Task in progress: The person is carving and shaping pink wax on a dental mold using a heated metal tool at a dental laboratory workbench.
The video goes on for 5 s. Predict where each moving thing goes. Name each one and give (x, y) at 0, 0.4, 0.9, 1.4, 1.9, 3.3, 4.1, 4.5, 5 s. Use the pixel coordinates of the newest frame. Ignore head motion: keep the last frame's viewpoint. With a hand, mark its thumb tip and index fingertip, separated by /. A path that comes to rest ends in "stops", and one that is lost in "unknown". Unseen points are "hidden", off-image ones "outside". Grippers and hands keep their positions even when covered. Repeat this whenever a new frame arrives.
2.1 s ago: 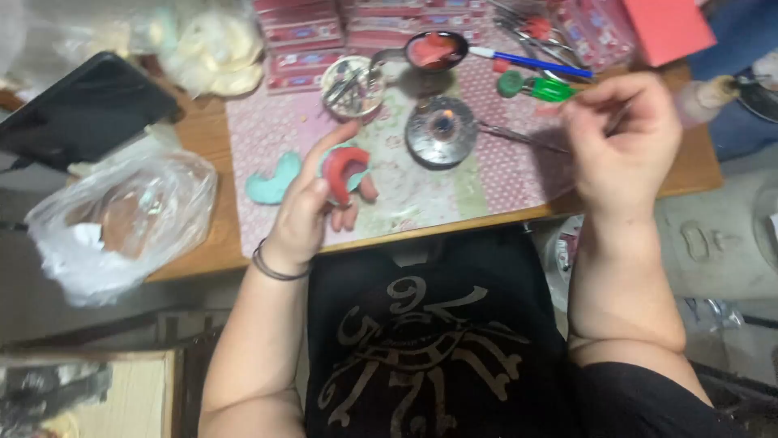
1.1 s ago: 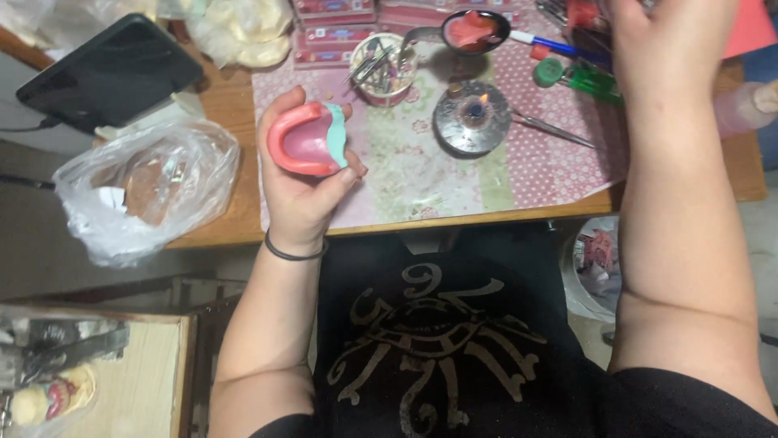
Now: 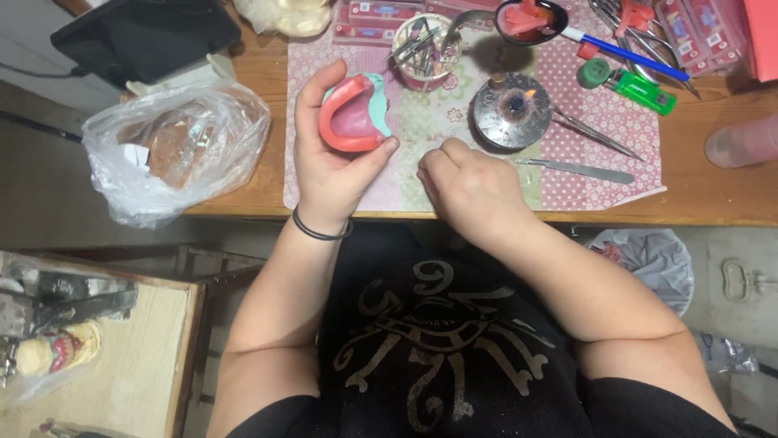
teal dental mold with pink wax rim: (354, 113) (374, 125) (397, 117) (433, 135) (452, 127) (466, 141) (466, 143) (465, 142) (464, 136)
round-handled metal wax spatula: (597, 135) (597, 135) (597, 135) (645, 124) (622, 105) (584, 113) (563, 136) (566, 140) (612, 111)
left hand: (396, 142)/(338, 73) (414, 162)/(368, 93) (416, 160)/(393, 75) (463, 169)/(434, 79) (458, 171)/(431, 97) (461, 175)/(467, 98) (467, 172)/(465, 102) (466, 169)/(463, 99) (479, 164)/(464, 94)
right hand: (423, 166)/(439, 170) (600, 11)/(598, 31) (593, 121)/(620, 118) (643, 125)/(630, 95) (595, 103)/(572, 98) (588, 125)/(575, 120) (563, 154)/(550, 142) (569, 157)/(554, 147) (605, 107)/(589, 109)

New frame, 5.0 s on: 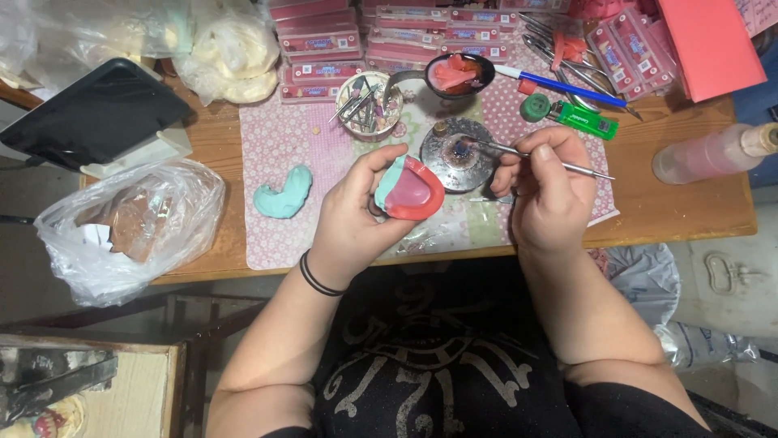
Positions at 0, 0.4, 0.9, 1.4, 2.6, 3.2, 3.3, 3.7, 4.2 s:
round-handled metal wax spatula: (539, 159) (539, 161) (539, 161) (491, 205) (490, 212) stops
left hand: (427, 214)/(402, 149) (428, 217)/(406, 155) (429, 218)/(409, 158) stops
right hand: (542, 146)/(529, 147) (541, 148)/(527, 148) (540, 148)/(527, 149) (490, 207)/(471, 195) (485, 214)/(467, 204) stops

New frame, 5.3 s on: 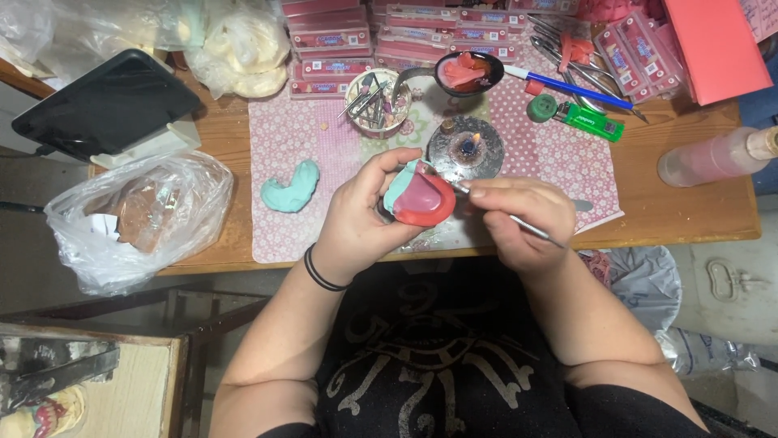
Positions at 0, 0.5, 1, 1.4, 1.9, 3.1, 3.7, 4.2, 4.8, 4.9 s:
teal dental mold with pink wax rim: (419, 195) (419, 189) (421, 184) (418, 182) (419, 184) (418, 182) (411, 171) stops
round-handled metal wax spatula: (492, 206) (556, 113) (548, 113) (482, 204) (478, 206) (481, 219) (545, 160) (533, 171) (471, 215) (473, 211)
left hand: (435, 223)/(419, 156) (431, 226)/(417, 154) (424, 216)/(422, 145) (424, 213)/(418, 144) (423, 217)/(413, 147) (420, 215)/(407, 143) (419, 209)/(400, 133) stops
right hand: (482, 214)/(469, 201) (561, 106)/(547, 100) (558, 106)/(541, 103) (491, 212)/(475, 199) (477, 218)/(462, 206) (485, 226)/(467, 216) (563, 149)/(541, 149) (555, 163)/(525, 161) (470, 223)/(453, 212) (469, 223)/(451, 212)

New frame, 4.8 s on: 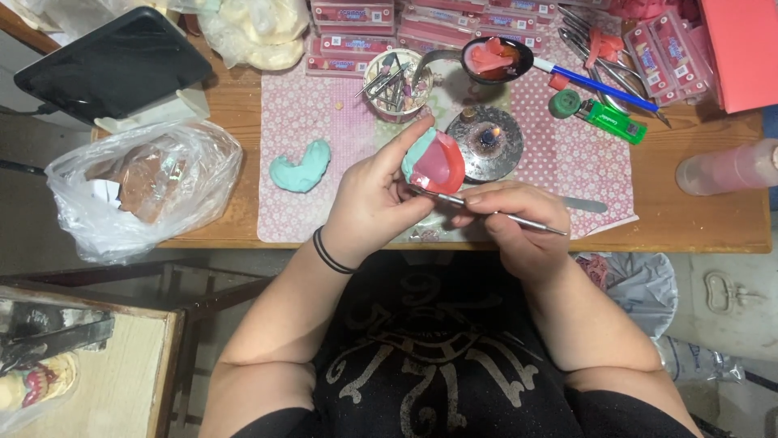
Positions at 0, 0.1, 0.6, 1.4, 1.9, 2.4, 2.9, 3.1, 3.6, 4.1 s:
teal dental mold with pink wax rim: (433, 162) (433, 162) (433, 162) (432, 163) (413, 154) (406, 161) (421, 142) (431, 142) (428, 146) (427, 150)
round-handled metal wax spatula: (489, 209) (491, 206) (496, 199) (502, 203) (564, 155) (563, 155) (598, 100) (594, 95) (560, 155) (524, 176)
left hand: (427, 195)/(420, 120) (430, 196)/(421, 119) (433, 197)/(422, 121) (431, 197)/(418, 122) (434, 193)/(409, 99) (438, 198)/(405, 124) (429, 178)/(425, 89) (427, 172)/(439, 85) (409, 178)/(439, 98) (410, 184)/(441, 103)
right hand: (488, 217)/(469, 205) (487, 217)/(468, 204) (498, 213)/(476, 191) (505, 217)/(481, 196) (582, 154)/(559, 142) (581, 148)/(558, 144) (610, 86)/(592, 89) (597, 79)/(581, 83) (564, 149)/(545, 144) (523, 182)/(511, 170)

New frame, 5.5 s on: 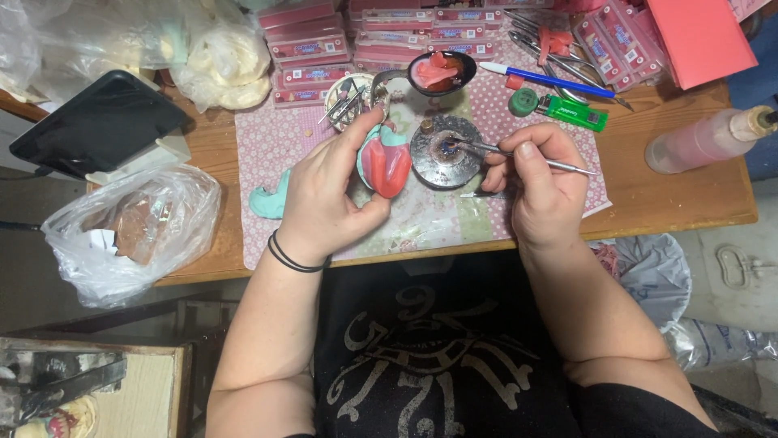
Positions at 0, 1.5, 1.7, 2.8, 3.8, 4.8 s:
teal dental mold with pink wax rim: (383, 162) (395, 172) stops
round-handled metal wax spatula: (523, 156) (505, 182) (487, 188) (485, 198) (483, 215) (481, 205)
left hand: (378, 197)/(380, 116) (386, 199)/(392, 129) (382, 204)/(396, 133) stops
right hand: (521, 142)/(509, 145) (497, 176)/(480, 171) (483, 187)/(467, 181) (486, 198)/(468, 192) (474, 213)/(459, 207) (475, 210)/(463, 203)

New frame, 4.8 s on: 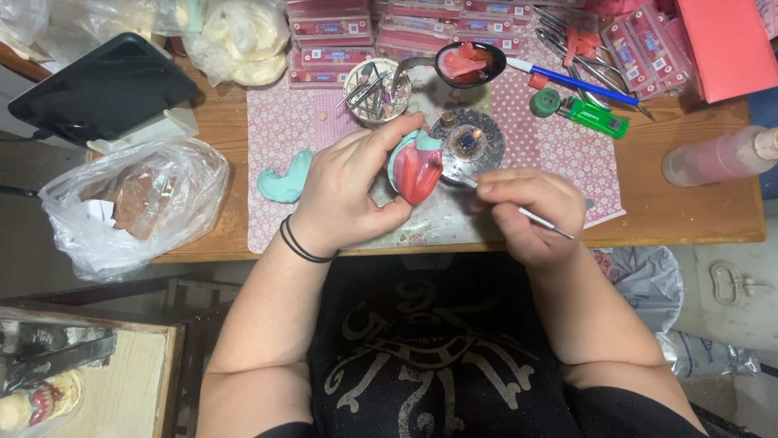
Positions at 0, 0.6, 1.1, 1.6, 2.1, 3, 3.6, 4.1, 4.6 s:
teal dental mold with pink wax rim: (415, 167) (415, 166) (414, 164) (391, 150) (394, 139) (403, 153) stops
round-handled metal wax spatula: (502, 201) (499, 206) (501, 212) (545, 157) (569, 101) (487, 192) (488, 187) (474, 211) (481, 196)
left hand: (405, 195)/(418, 121) (406, 194)/(418, 121) (407, 191)/(415, 120) (415, 190)/(380, 107) (411, 178)/(380, 98) (391, 185)/(396, 116) (393, 188)/(398, 118) (393, 184)/(395, 119) (392, 175)/(394, 117)
right hand: (496, 206)/(483, 198) (496, 206)/(482, 195) (498, 211)/(484, 204) (550, 143)/(531, 143) (581, 91)/(565, 94) (491, 196)/(476, 186) (482, 202)/(473, 185) (473, 230)/(462, 204) (477, 211)/(468, 194)

